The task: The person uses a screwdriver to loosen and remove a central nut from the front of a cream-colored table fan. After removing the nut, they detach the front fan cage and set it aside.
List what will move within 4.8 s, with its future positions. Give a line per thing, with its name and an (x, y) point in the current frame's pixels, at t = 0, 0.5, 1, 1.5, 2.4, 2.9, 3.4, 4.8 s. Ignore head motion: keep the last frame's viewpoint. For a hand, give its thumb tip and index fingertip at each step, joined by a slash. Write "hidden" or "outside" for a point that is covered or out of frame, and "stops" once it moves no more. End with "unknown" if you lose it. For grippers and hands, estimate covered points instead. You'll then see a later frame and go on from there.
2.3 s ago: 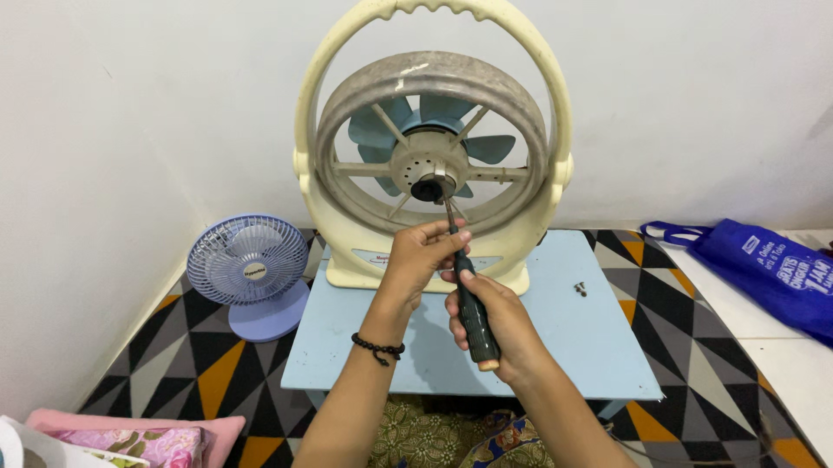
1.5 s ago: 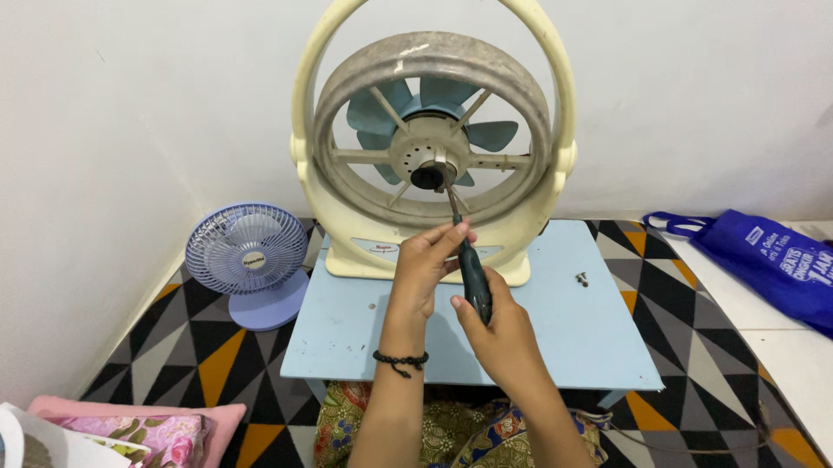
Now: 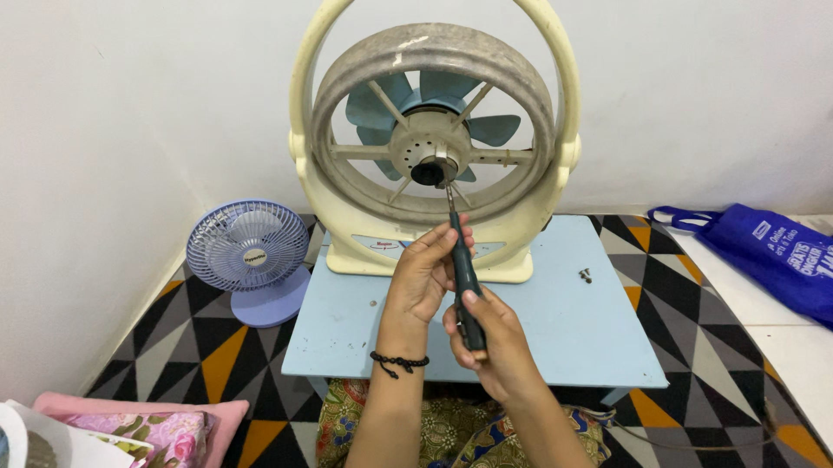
dark green-handled screwdriver: (465, 270) (472, 266) (470, 267) (482, 266) (534, 284) (536, 280) (536, 281) (489, 260)
left hand: (451, 232)/(464, 220) (456, 234)/(464, 225) (452, 235)/(458, 226) (458, 233)/(467, 231) (438, 174)/(440, 158) (445, 167)/(443, 162) (444, 167)/(439, 162) (375, 225)/(372, 218)
right hand: (470, 290)/(448, 287) (461, 301)/(488, 266) (474, 288)/(451, 287) (471, 298)/(493, 275) (526, 313)/(533, 299) (527, 310)/(534, 299) (527, 310)/(533, 301) (491, 292)/(497, 280)

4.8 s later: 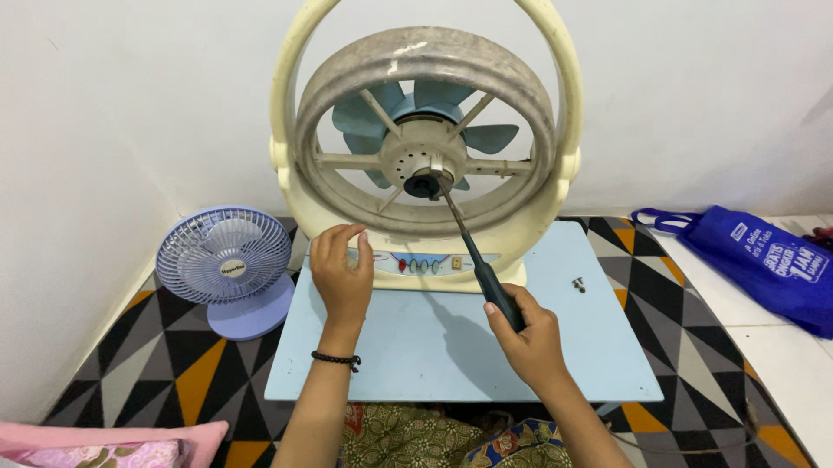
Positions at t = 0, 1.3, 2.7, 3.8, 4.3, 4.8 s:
dark green-handled screwdriver: (485, 273) (477, 275) (476, 279) (472, 274) (457, 273) (465, 275)
left hand: (364, 237)/(361, 230) (340, 263)/(309, 244) (371, 261)/(347, 239) (437, 217)/(446, 206) (443, 216)/(439, 206) (433, 204)/(441, 186)
right hand: (488, 308)/(494, 294) (486, 306)/(476, 304) (496, 292)/(484, 304) (489, 288)/(471, 275) (478, 276)/(451, 279) (470, 285)/(460, 268)

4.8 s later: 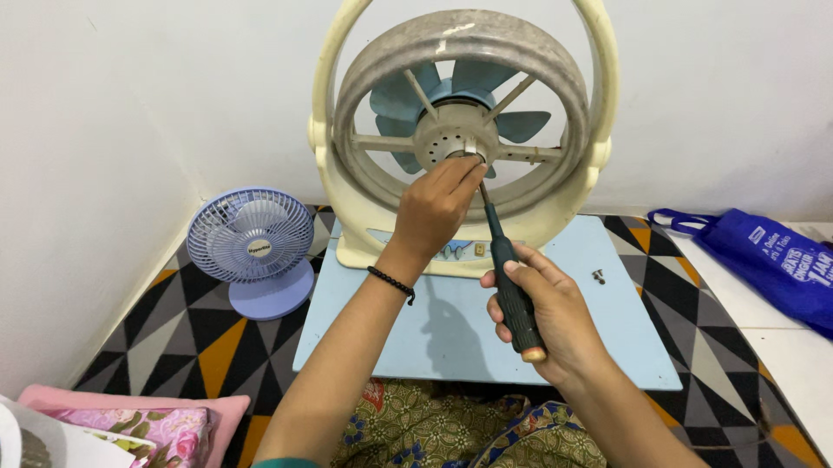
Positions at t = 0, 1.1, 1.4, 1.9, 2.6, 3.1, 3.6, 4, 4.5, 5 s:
dark green-handled screwdriver: (502, 254) (514, 248) (521, 248) (523, 249) (520, 249) (521, 245) (517, 250) (519, 245) (552, 274) (546, 297)
left hand: (472, 184)/(481, 165) (476, 180)/(483, 159) (477, 177)/(482, 160) (480, 175)/(483, 160) (472, 171)/(484, 160) (471, 168)/(482, 158) (469, 168)/(481, 149) (468, 167)/(481, 150) (480, 168)/(482, 159) (479, 163)/(473, 162)
right hand: (509, 263)/(496, 247) (531, 250)/(498, 239) (525, 258)/(512, 237) (540, 242)/(499, 242) (541, 243)/(502, 243) (534, 246)/(515, 231) (507, 252)/(513, 226) (520, 274)/(525, 229) (545, 287)/(555, 255) (543, 309)/(548, 287)

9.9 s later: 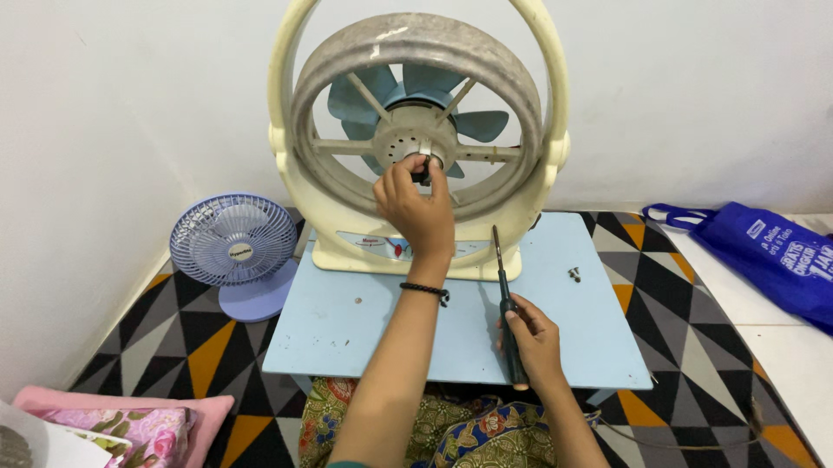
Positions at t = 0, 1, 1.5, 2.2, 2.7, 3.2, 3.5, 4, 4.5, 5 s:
dark green-handled screwdriver: (506, 304) (507, 304) (506, 303) (522, 303) (637, 301) (626, 299) (628, 299) (628, 299) (621, 297) (565, 301)
left hand: (436, 164)/(425, 161) (432, 156)/(419, 168) (427, 152)/(422, 171) (465, 215)/(455, 229) (549, 276)/(537, 277) (578, 280)/(572, 274) (576, 277)/(571, 273) (576, 281)/(572, 274) (520, 278)/(516, 272) (383, 282)/(381, 281)
right hand: (509, 315)/(507, 296) (509, 314)/(508, 295) (510, 313)/(507, 295) (522, 316)/(522, 296) (639, 304)/(634, 291) (629, 304)/(628, 288) (629, 305)/(623, 290) (629, 306)/(625, 290) (622, 304)/(617, 289) (559, 316)/(567, 293)

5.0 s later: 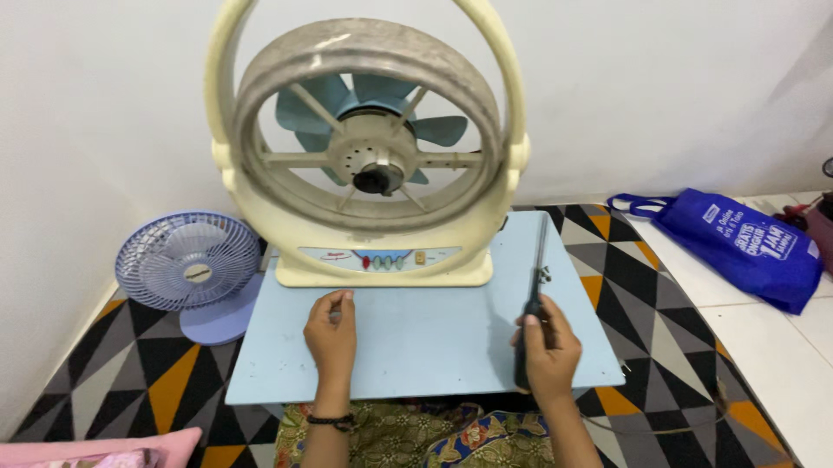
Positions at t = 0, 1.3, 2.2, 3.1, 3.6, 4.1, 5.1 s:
dark green-handled screwdriver: (534, 303) (416, 278) (413, 278) (408, 275) (407, 276) (398, 280) (402, 281)
left hand: (349, 294)/(347, 293) (349, 298)/(353, 297) (351, 300)/(354, 298) (355, 299)/(358, 297) (355, 300)/(358, 298) (365, 325)/(376, 325) (416, 349)/(417, 349)
right hand: (528, 318)/(535, 295) (418, 290)/(415, 271) (419, 282)/(407, 282) (402, 284)/(409, 281) (397, 273)/(389, 278) (388, 269)/(386, 288) (402, 252)/(397, 254)

